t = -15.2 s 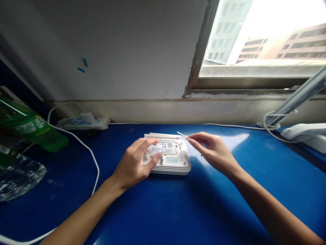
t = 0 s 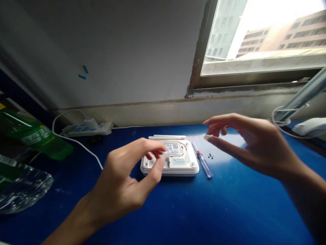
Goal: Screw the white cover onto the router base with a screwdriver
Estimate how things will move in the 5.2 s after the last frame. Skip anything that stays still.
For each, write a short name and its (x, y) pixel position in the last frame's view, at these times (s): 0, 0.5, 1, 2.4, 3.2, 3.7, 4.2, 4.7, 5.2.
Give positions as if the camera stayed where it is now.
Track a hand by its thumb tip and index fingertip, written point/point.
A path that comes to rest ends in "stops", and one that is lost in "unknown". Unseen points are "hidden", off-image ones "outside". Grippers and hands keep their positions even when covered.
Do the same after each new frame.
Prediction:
screwdriver with clear handle and red collar: (202, 160) (204, 159) (203, 152) (229, 151) (231, 148) (211, 144) (211, 145) (195, 138) (196, 138)
white router: (170, 157) (171, 157) (171, 157) (170, 157) (171, 157) (173, 158) (174, 158) (175, 159) (175, 163)
small black screw: (210, 154) (210, 154) (210, 154) (210, 154) (210, 148) (191, 144) (191, 146) (190, 147) hidden
right hand: (211, 143)/(209, 125) (198, 157)/(201, 156) (196, 149)/(197, 152) (228, 151)/(224, 152) (228, 149)/(225, 149) (209, 145)/(205, 143) (206, 148)/(204, 148) (200, 139)/(190, 139) (188, 141)/(189, 127)

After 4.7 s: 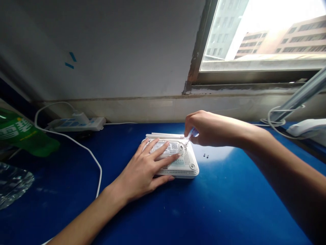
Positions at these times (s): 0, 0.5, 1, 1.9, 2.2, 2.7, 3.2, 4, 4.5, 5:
left hand: (171, 177)/(180, 155) (169, 187)/(176, 157) (168, 187)/(174, 155) stops
right hand: (195, 137)/(186, 136) (183, 139)/(185, 125) (188, 131)/(186, 122) (183, 132)/(181, 125) (193, 132)/(185, 120) (193, 131)/(185, 118) (193, 132)/(185, 118) (188, 132)/(185, 124) stops

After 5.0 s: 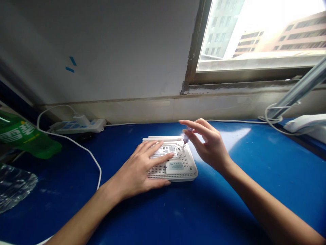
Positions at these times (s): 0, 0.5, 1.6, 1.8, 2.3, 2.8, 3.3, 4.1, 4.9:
right hand: (185, 132)/(180, 123) (185, 131)/(180, 123) (180, 134)/(178, 125) (183, 137)/(179, 124) (184, 137)/(180, 123) (184, 139)/(179, 124) (183, 138)/(179, 122) (183, 134)/(180, 122) (185, 137)/(181, 119)

